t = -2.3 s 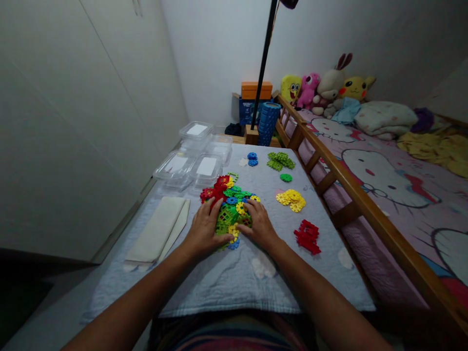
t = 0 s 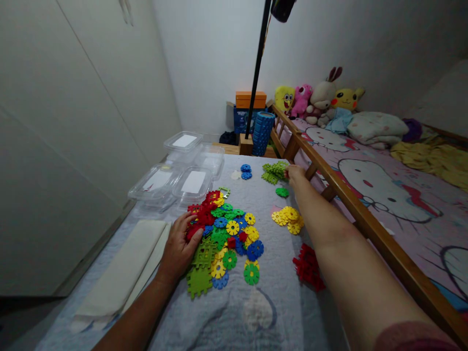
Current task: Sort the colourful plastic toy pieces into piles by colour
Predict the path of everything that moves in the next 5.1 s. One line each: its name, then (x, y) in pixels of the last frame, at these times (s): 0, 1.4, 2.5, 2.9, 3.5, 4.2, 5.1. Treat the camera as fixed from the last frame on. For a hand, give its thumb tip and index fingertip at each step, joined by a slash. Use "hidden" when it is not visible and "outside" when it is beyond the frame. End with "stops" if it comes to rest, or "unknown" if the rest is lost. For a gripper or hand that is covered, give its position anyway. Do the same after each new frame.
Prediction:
yellow gear disc: (250, 218) (250, 218) (250, 218) (249, 217) (291, 214) (289, 217) hidden

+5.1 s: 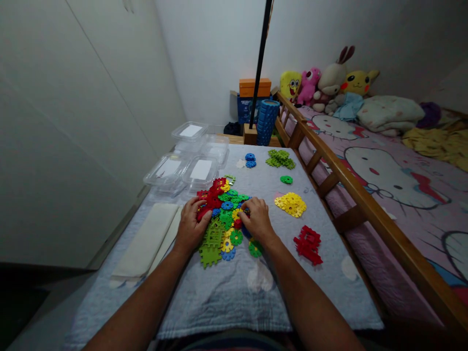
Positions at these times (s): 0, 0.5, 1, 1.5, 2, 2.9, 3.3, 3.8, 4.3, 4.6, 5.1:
yellow gear disc: (238, 214) (294, 198) (292, 200) hidden hidden hidden hidden hidden hidden hidden hidden
small red gear disc: (247, 218) (247, 218) (247, 218) (248, 219) (286, 207) (323, 246) hidden hidden hidden hidden hidden
left hand: (210, 211)/(207, 203) (210, 211)/(208, 203) (210, 211)/(207, 203) (209, 212)/(207, 203) (221, 238)/(217, 209) (226, 247)/(225, 217) (224, 240)/(225, 216) (222, 232)/(221, 213) (220, 228)/(219, 210) stops
right hand: (241, 211)/(241, 211) (299, 197)/(300, 196) (296, 198)/(295, 196) (249, 222)/(246, 217) (284, 210)/(284, 208) (325, 250)/(322, 246) (316, 243)/(316, 232) (302, 255)/(301, 229) (257, 224)/(256, 217) stops

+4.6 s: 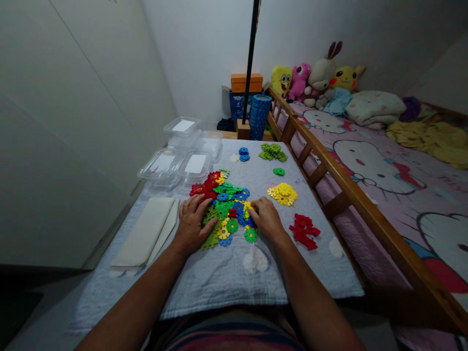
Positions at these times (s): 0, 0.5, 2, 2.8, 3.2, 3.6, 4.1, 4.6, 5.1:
yellow gear disc: (248, 207) (249, 208) (290, 192) hidden hidden hidden hidden hidden hidden
yellow gear disc: hidden hidden (258, 211) (258, 211) (258, 211) (260, 211) (281, 198) (288, 197) hidden
right hand: (250, 209)/(249, 209) (249, 211)/(248, 207) (291, 189)/(292, 188) (283, 192)/(280, 185) (279, 194)/(274, 188) (260, 216)/(253, 211) (281, 198)/(279, 199) (294, 196)/(293, 196) (265, 214)/(260, 209)

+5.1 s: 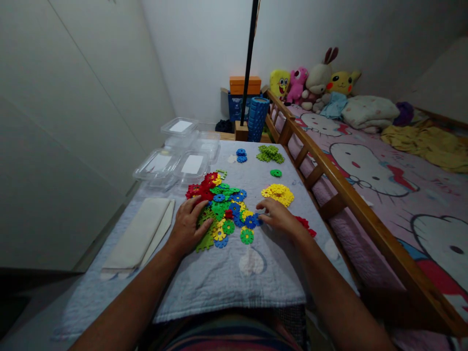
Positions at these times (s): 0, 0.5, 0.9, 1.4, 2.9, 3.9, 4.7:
blue gear disc: (258, 218) (259, 215) (255, 177) (244, 159) hidden hidden hidden
blue gear disc: (250, 221) (250, 221) (250, 221) (250, 221) (251, 218) (243, 159) (243, 159)
left hand: (211, 218)/(210, 202) (209, 217)/(208, 201) (206, 212)/(207, 200) (198, 209)/(201, 197) (198, 207)/(198, 195) (204, 211)/(202, 196) (202, 208)/(197, 194)
right hand: (261, 215)/(257, 210) (260, 216)/(255, 216) (257, 178)/(256, 178) (243, 160)/(245, 158) (254, 222)/(253, 215) (245, 162)/(245, 162) (238, 167)/(240, 165)

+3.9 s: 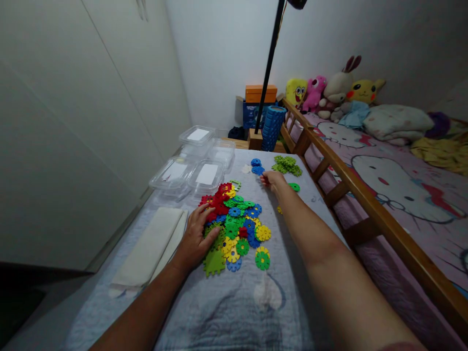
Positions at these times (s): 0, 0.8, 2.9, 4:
green gear disc: (249, 205) (249, 205) (294, 186) (295, 183)
right hand: (261, 174)/(261, 174) (254, 179)/(255, 177) (297, 186)/(301, 186) (292, 188)/(294, 180)

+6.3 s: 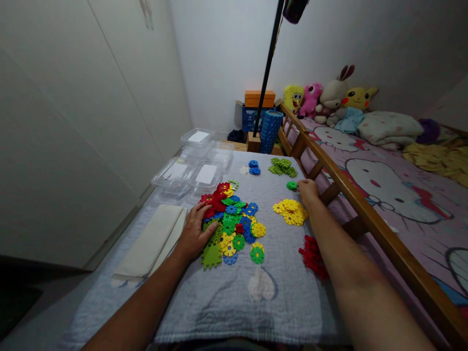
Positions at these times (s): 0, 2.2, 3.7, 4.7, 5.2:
green gear disc: (241, 205) hidden (290, 184) stops
blue gear disc: (235, 199) (235, 199) (242, 190) (256, 171) (255, 171)

